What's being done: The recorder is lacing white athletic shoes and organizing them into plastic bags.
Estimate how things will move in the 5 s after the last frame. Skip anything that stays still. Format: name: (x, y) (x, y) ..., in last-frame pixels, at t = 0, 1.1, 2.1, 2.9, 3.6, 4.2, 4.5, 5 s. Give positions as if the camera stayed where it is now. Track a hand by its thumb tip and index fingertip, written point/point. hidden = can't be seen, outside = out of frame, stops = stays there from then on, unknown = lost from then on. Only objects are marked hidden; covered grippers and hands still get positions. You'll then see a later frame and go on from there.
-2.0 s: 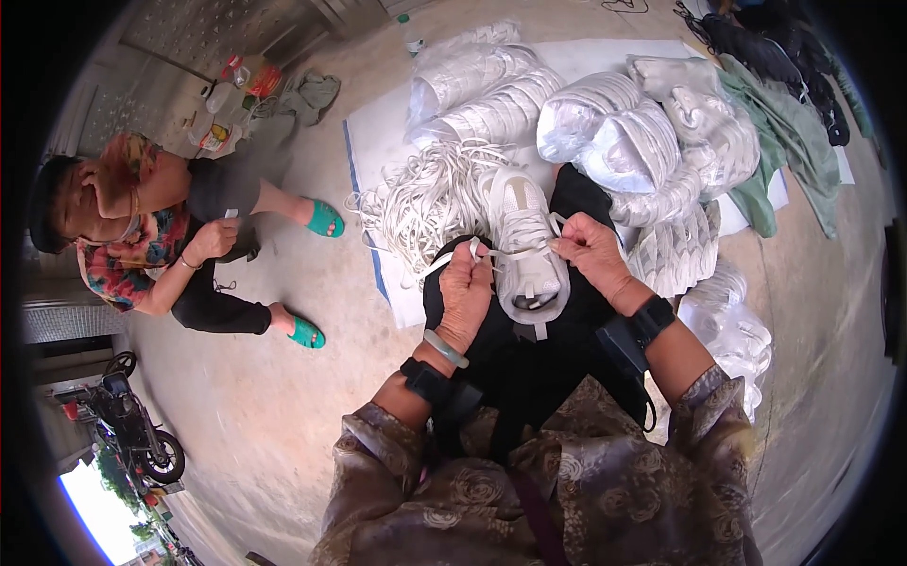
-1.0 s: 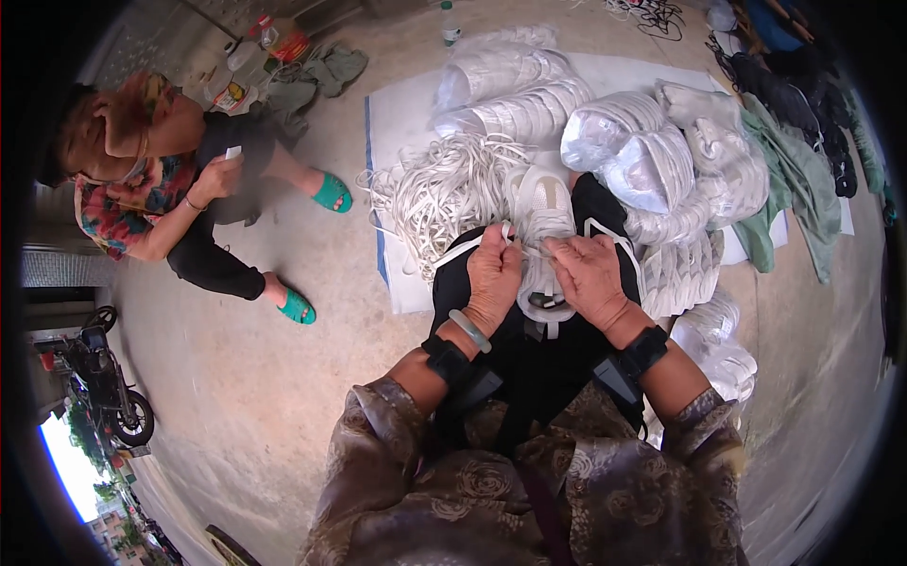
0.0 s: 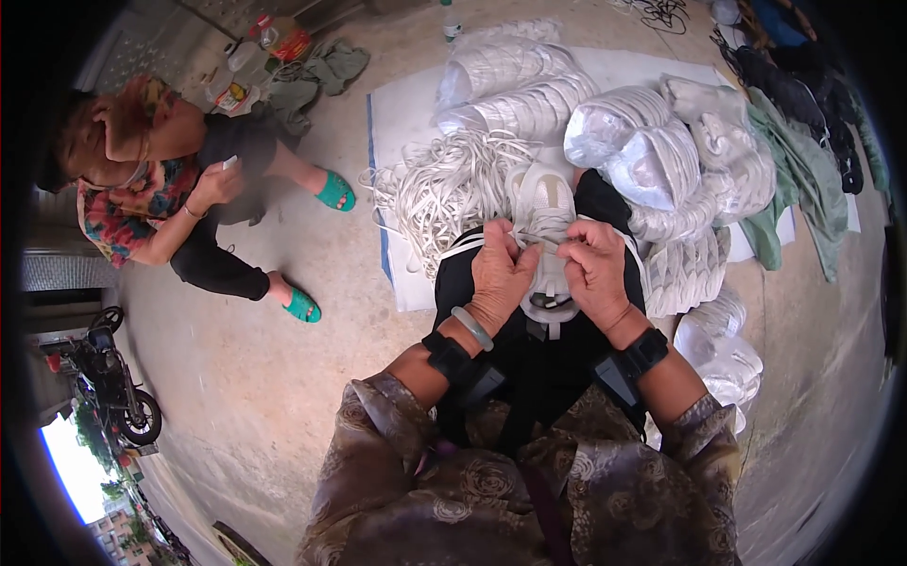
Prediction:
white shoelace: (544, 241) (561, 254) (557, 250) (560, 255) (568, 249) (561, 249) (574, 241) (567, 243)
left hand: (532, 251)/(510, 228) (529, 275)/(530, 248) (520, 238)/(521, 234) (523, 268)/(530, 252) (559, 275)/(561, 271) (559, 276)/(560, 260) (557, 274)/(560, 254) (553, 273)/(558, 252)
right hand: (573, 262)/(566, 256) (697, 318)/(699, 319) (598, 297)/(598, 274) (642, 329)/(647, 322) (607, 221)/(600, 213) (587, 235)/(579, 233) (606, 214)/(603, 209) (583, 244)/(586, 243)

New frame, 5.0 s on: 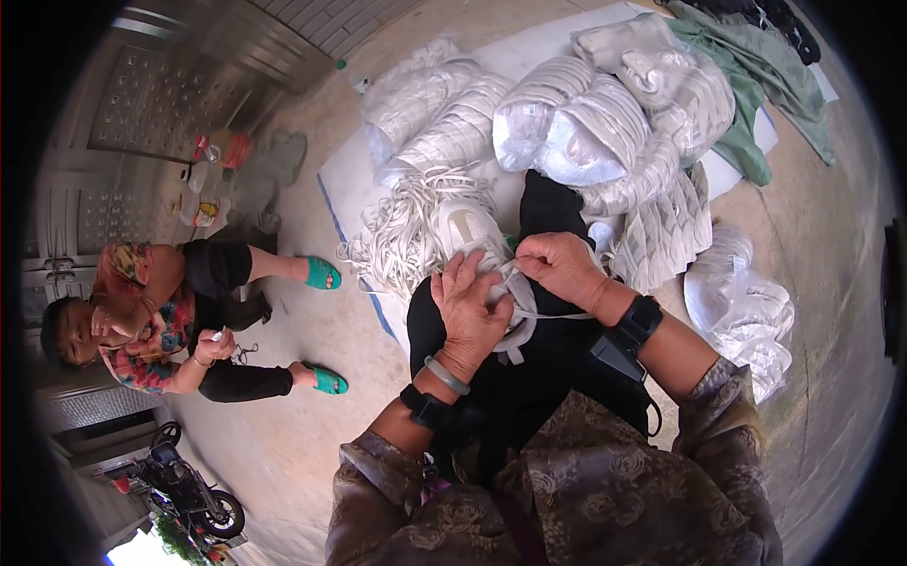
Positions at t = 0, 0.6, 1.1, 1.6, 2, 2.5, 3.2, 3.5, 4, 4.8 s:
white shoelace: (505, 269) (505, 270) (505, 272) (506, 271) (504, 272) (503, 271) (503, 270) (507, 267) (513, 261) (486, 277)
right hand: (519, 265)/(523, 261) (521, 268)/(527, 265) (518, 270)/(525, 270) (517, 270)/(523, 271) (520, 268)/(519, 266) (519, 263)/(519, 263) (517, 269)/(515, 266) (522, 291)/(522, 279) (528, 286)/(524, 274) (529, 260)/(525, 239)

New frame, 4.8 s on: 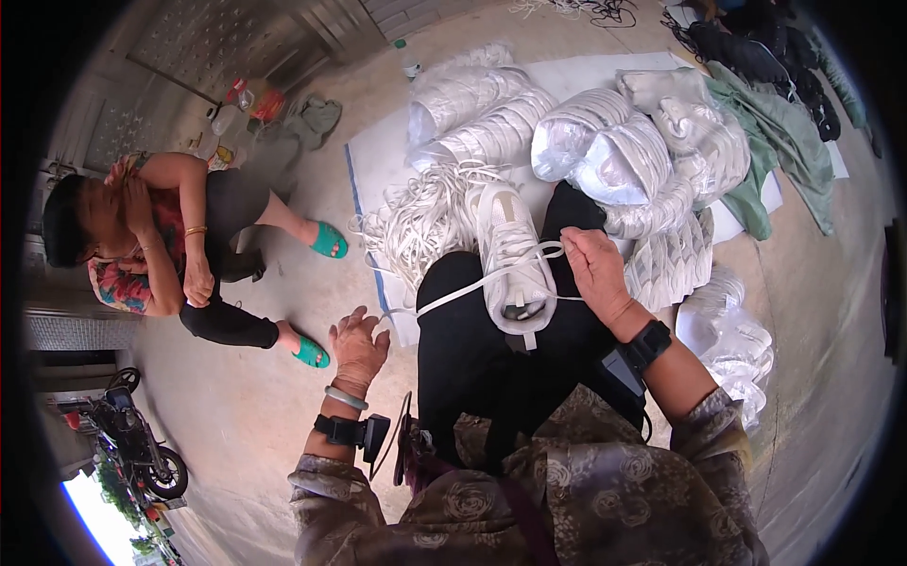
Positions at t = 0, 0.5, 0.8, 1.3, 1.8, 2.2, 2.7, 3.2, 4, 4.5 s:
left hand: (383, 337)/(377, 323) (503, 288)/(499, 262) (505, 296)/(503, 287) (486, 310)/(490, 311) (425, 356)/(432, 351) (498, 292)/(497, 271) (509, 274)/(503, 270) (503, 273)/(494, 268) (499, 302)/(486, 300) (510, 282)/(505, 284)
right hand: (564, 249)/(564, 231) (566, 251)/(561, 243) (560, 262)/(563, 262) (541, 265)/(567, 271) (544, 265)/(549, 258) (545, 275)/(550, 260) (544, 281)/(548, 262) (563, 305)/(564, 299) (582, 300)/(585, 296) (580, 302)/(583, 298)

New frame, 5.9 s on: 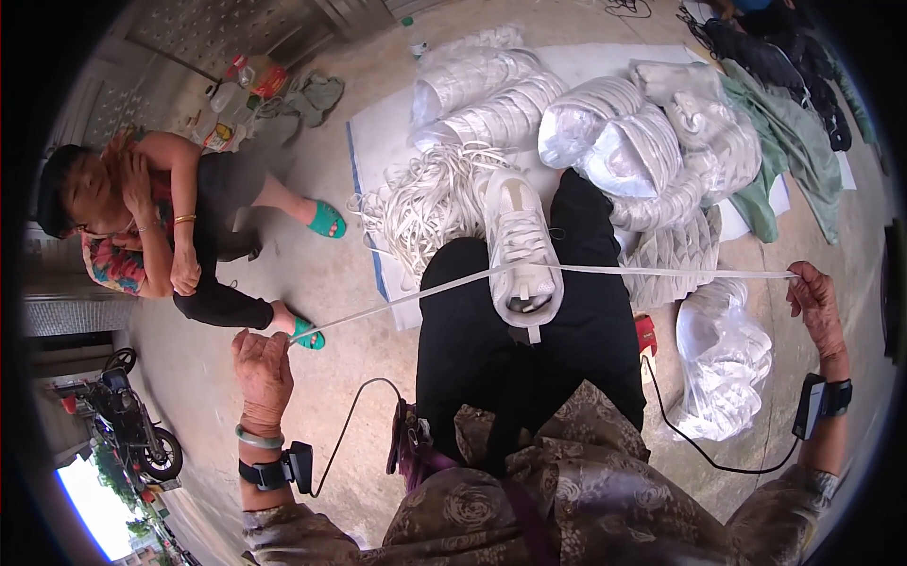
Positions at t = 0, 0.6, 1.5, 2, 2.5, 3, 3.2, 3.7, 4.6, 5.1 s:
white shoelace: (524, 260) (526, 262) (524, 247) (528, 251) (523, 251) (522, 253) (521, 253) (525, 255) (525, 243) (522, 241)
left hand: (279, 346)/(282, 337) (448, 328)/(446, 339) (485, 265)/(491, 281) (481, 265)/(487, 271) (483, 270)/(486, 272) (489, 276)/(490, 286) (490, 273)/(491, 284) (491, 260)/(490, 265) (499, 257)/(493, 261) (500, 255)/(492, 264)
right hand: (793, 276)/(787, 278) (588, 312)/(589, 326) (554, 223)/(546, 228) (561, 248)/(560, 254) (554, 251)/(553, 254) (554, 254)/(556, 252) (548, 255)/(556, 253) (564, 259)/(574, 267) (523, 277)/(513, 273) (515, 274)/(505, 265)

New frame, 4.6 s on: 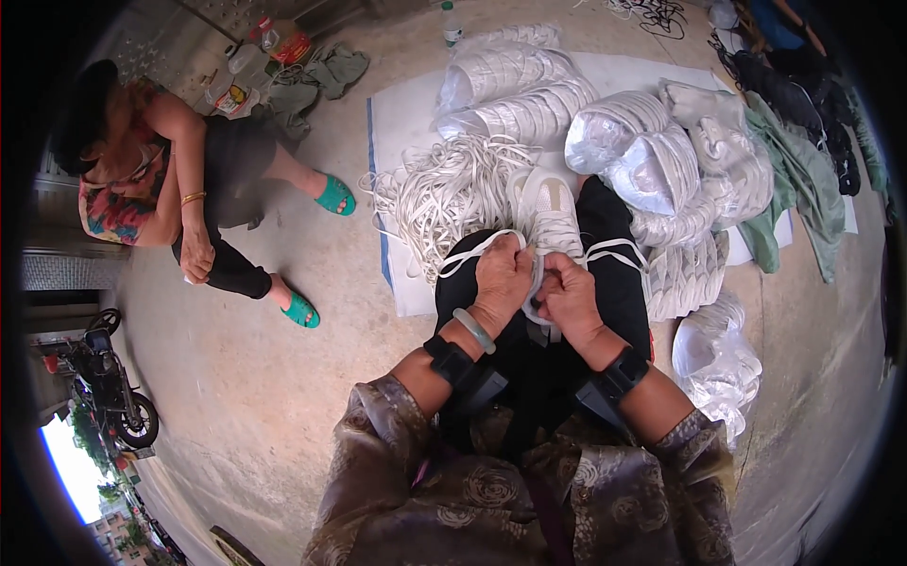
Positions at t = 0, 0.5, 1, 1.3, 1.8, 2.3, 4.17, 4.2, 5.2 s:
white shoelace: (553, 243) (551, 241) (549, 239) (551, 238) (566, 264) (559, 259) (579, 249) (579, 249) (546, 267)
left hand: (525, 254)/(518, 258) (527, 252)/(518, 260) (532, 287)/(528, 247) (529, 284)/(531, 252) (532, 285)/(532, 253) (511, 233)/(507, 217) (566, 278)/(567, 270) (567, 277)/(568, 269) (375, 334)/(376, 330)
right hand: (547, 277)/(538, 272) (540, 273)/(530, 262) (544, 270)/(535, 260) (543, 263)/(540, 267) (674, 326)/(673, 333) (638, 321)/(641, 300) (588, 281)/(594, 259) (583, 280)/(590, 258) (584, 282)/(582, 259)

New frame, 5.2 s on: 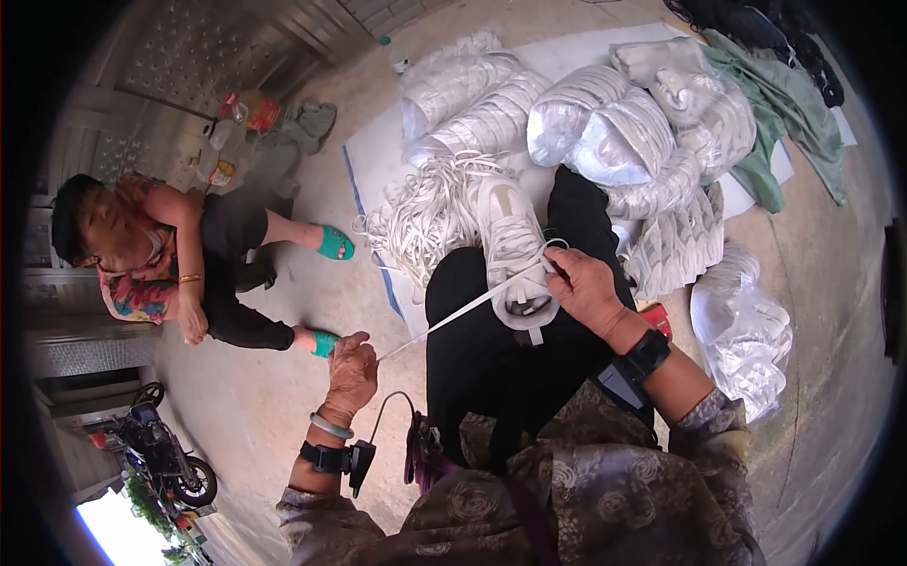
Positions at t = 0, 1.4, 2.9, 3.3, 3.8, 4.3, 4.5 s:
white shoelace: (516, 270) (521, 271) (520, 272) (522, 271) (521, 266) (535, 254) (535, 254)
left hand: (377, 364)/(376, 360) (501, 317)/(491, 319) (370, 336)/(370, 322) (364, 324)/(360, 338) (508, 299)/(515, 311) (534, 284)/(536, 269) (535, 282)/(534, 268)
right hand: (555, 276)/(548, 254) (552, 230)/(543, 251) (710, 293)/(711, 276) (713, 278)/(714, 287) (550, 272)/(549, 276) (557, 259)/(555, 258) (554, 259)/(554, 258)

